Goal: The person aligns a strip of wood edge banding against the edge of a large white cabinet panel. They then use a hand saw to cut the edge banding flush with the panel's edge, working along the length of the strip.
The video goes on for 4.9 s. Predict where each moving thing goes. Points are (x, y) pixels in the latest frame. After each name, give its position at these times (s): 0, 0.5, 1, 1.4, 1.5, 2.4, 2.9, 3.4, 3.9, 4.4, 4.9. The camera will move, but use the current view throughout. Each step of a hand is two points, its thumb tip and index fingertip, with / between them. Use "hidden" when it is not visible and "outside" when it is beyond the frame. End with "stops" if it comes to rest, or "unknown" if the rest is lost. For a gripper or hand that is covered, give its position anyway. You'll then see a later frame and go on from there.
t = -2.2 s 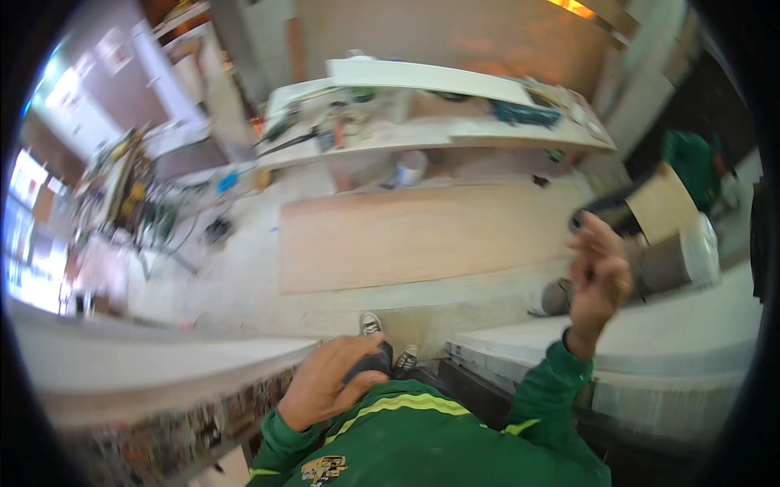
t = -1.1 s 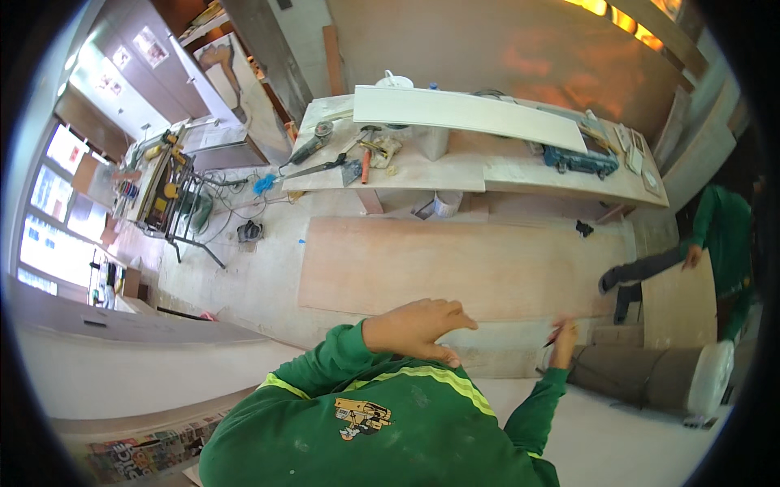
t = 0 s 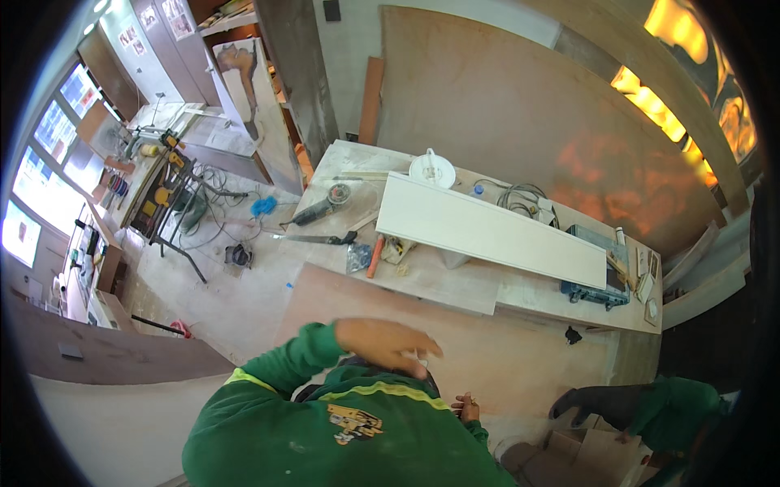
long reddish wooden strip: (370, 103) (370, 103) (370, 114) (361, 110) (362, 111) (349, 53) (355, 53) (373, 55) (523, 319) (606, 353) (664, 370)
black and yellow pencil: (456, 410) (446, 431) (359, 426) (351, 396) (350, 391) (369, 333) (354, 285) (319, 144) (509, 375) (619, 388) (691, 383)
left hand: (421, 370)/(434, 352) (379, 76)/(374, 61) (381, 74)/(382, 63) (369, 72)/(373, 64) (370, 72)/(371, 65) outside unknown
right hand: (470, 392)/(459, 399) (469, 412)/(453, 420) (368, 415)/(352, 424) (363, 386)/(351, 393) (364, 382)/(353, 390) (378, 322)/(369, 333) (308, 120)/(292, 140) (437, 87)/(363, 79) (547, 361)/(538, 362) (643, 376)/(637, 373) (700, 360)/(691, 368)

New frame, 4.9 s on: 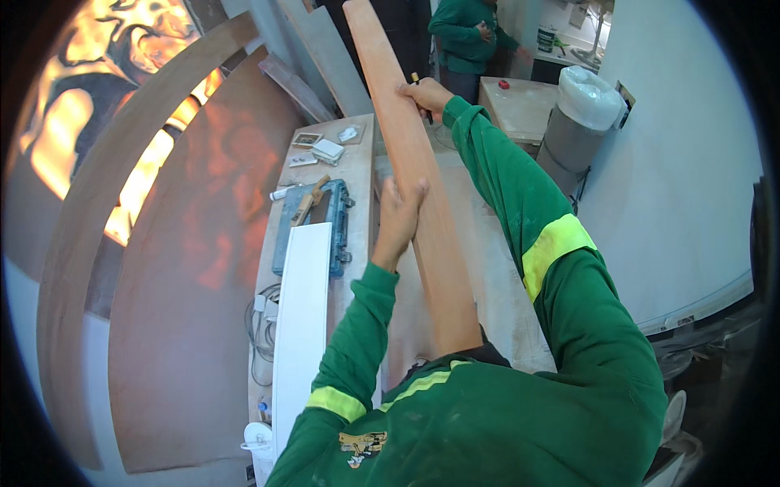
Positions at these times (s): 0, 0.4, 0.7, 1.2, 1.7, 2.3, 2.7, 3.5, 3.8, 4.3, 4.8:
long reddish wooden strip: (408, 146) (415, 127) (416, 103) (400, 71) (399, 53) (422, 57) (397, 49) (399, 64) (376, 40) (368, 51) (359, 73)
black and yellow pencil: (423, 99) (448, 113) (460, 115) (432, 77) (418, 68) (463, 107) (493, 132) (528, 57) (472, 25) outside (393, 13)
left hand: (419, 181)/(409, 173) (399, 112)/(409, 119) (397, 100)/(406, 106) (385, 72)/(394, 78) (395, 53)/(401, 61) (408, 51)/(414, 55) (367, 21)/(371, 23) (377, 61)/(385, 63) (331, 58)/(333, 57) (318, 103)/(325, 101) (321, 133)/(328, 128)
right hand: (393, 93)/(404, 105) (433, 110)/(426, 123) (454, 93)/(441, 101) (425, 67)/(412, 66) (409, 57)/(399, 56) (450, 97)/(453, 100) (482, 130)/(485, 133) (520, 53)/(528, 56) (464, 25)/(468, 28) (411, 6)/(405, 5) (387, 19)/(381, 17)

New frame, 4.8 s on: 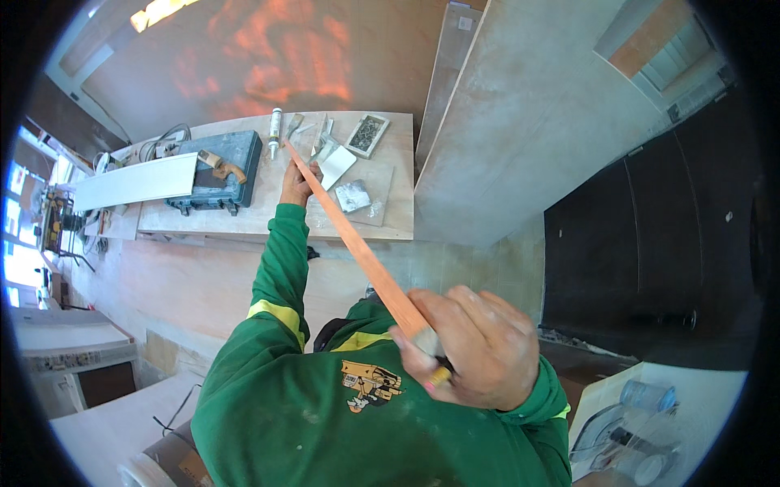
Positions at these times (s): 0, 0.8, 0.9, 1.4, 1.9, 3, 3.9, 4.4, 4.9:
long reddish wooden strip: (331, 211) (408, 192) (415, 194) (448, 175) (491, 172) (530, 131) (544, 135) (540, 135) (531, 129)
black and yellow pencil: (441, 373) (542, 227) (546, 225) (599, 212) (611, 211) (615, 164) stops
left hand: (294, 156)/(309, 164) (329, 197)/(355, 153) (335, 205)/(362, 159) (352, 177)/(365, 163) (452, 165)/(453, 163) (478, 115)/(454, 107) (484, 116)/(456, 111) (482, 117)/(465, 119) (494, 116)/(463, 112)
right hand: (414, 332)/(424, 302) (523, 225)/(518, 213) (526, 227)/(523, 216) (573, 201)/(577, 185) (604, 205)/(603, 204) (608, 161)/(607, 153) stops

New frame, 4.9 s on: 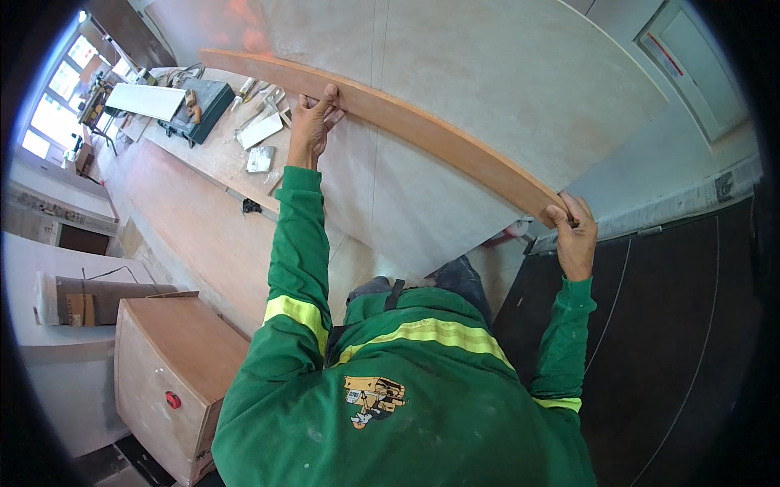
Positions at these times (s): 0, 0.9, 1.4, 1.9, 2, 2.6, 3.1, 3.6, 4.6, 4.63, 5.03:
long reddish wooden strip: (375, 107) (375, 108) (375, 107) (373, 107) (372, 106) (382, 107) (392, 110) (425, 126) (412, 124) (408, 122) (398, 115)
black and yellow pencil: (572, 220) (573, 219) (574, 221) (573, 221) (573, 221) (573, 219) (573, 218) (571, 220) (577, 225) (578, 223) (586, 208)
left hand: (333, 87)/(320, 85) (334, 87)/(324, 87) (332, 88)/(323, 87) (332, 88)/(323, 88) (332, 89)/(323, 88) (340, 86)/(304, 85) (401, 124)/(330, 89) (402, 123)/(328, 87) (406, 128)/(333, 91) (406, 131)/(333, 93) (411, 124)/(334, 111)
right hand: (553, 208)/(560, 193) (554, 206)/(562, 191) (553, 207)/(561, 192) (554, 206)/(561, 192) (554, 206)/(561, 192) (553, 205)/(561, 192) (554, 205)/(560, 193) (551, 205)/(555, 194) (557, 206)/(561, 199) (558, 208)/(561, 201) (566, 194)/(571, 189)

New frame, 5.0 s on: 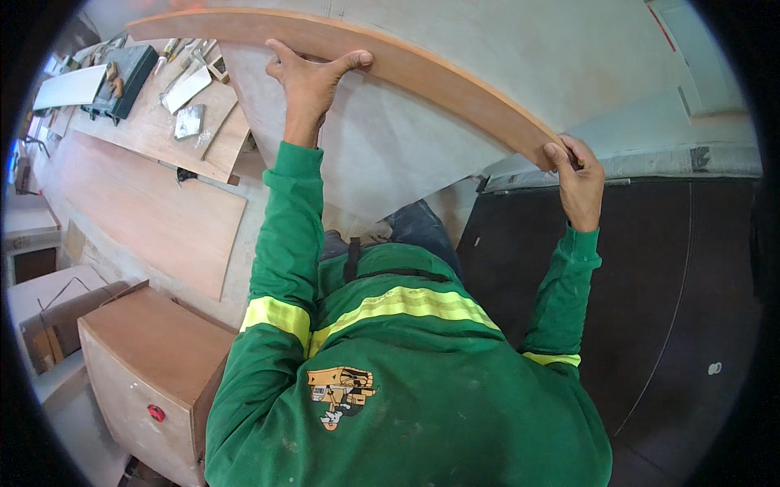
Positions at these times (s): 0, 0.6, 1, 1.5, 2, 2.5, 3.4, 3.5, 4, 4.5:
long reddish wooden strip: (356, 49) (350, 47) (353, 47) (366, 52) (369, 56) (370, 57) (376, 57) (376, 57) (378, 56) (361, 51)
left hand: (370, 59)/(272, 51) (371, 54)/(291, 52) (378, 60)/(316, 43) (383, 59)/(319, 42) (360, 55)/(286, 49) (361, 55)/(283, 51) (363, 53)/(279, 48) (363, 53)/(279, 49) (361, 47)/(300, 37) (360, 51)/(285, 49)

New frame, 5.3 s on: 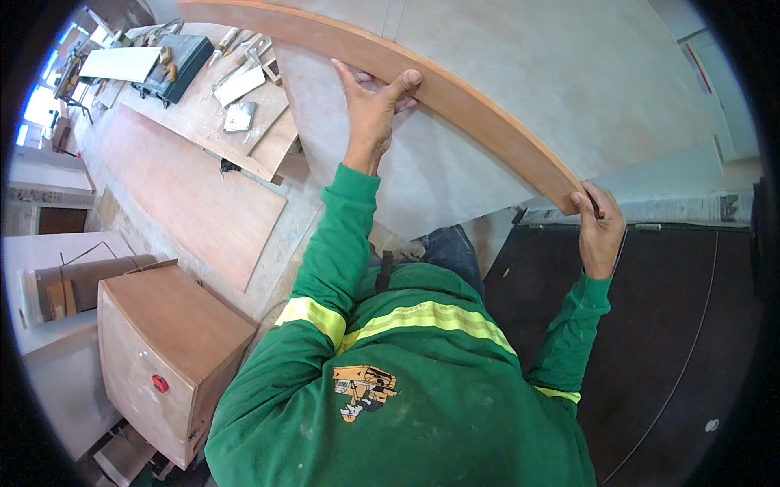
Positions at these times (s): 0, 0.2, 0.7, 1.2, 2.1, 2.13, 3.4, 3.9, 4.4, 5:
long reddish wooden strip: (400, 67) (400, 68) (406, 69) (437, 83) (395, 63) (396, 61) (389, 60) (402, 72) (409, 78) (396, 65)
black and yellow pencil: (595, 206) (594, 206) (593, 208) (593, 205) (539, 139) (524, 123) (441, 73) (573, 187) (628, 245) (596, 210)
right hand: (580, 194)/(585, 185) (579, 193)/(584, 184) (579, 192)/(583, 183) (578, 191)/(583, 181) (521, 144)/(520, 126) (506, 139)/(509, 118) (456, 90)/(440, 71) (585, 213)/(576, 184) (628, 247)/(631, 237) (574, 200)/(578, 196)

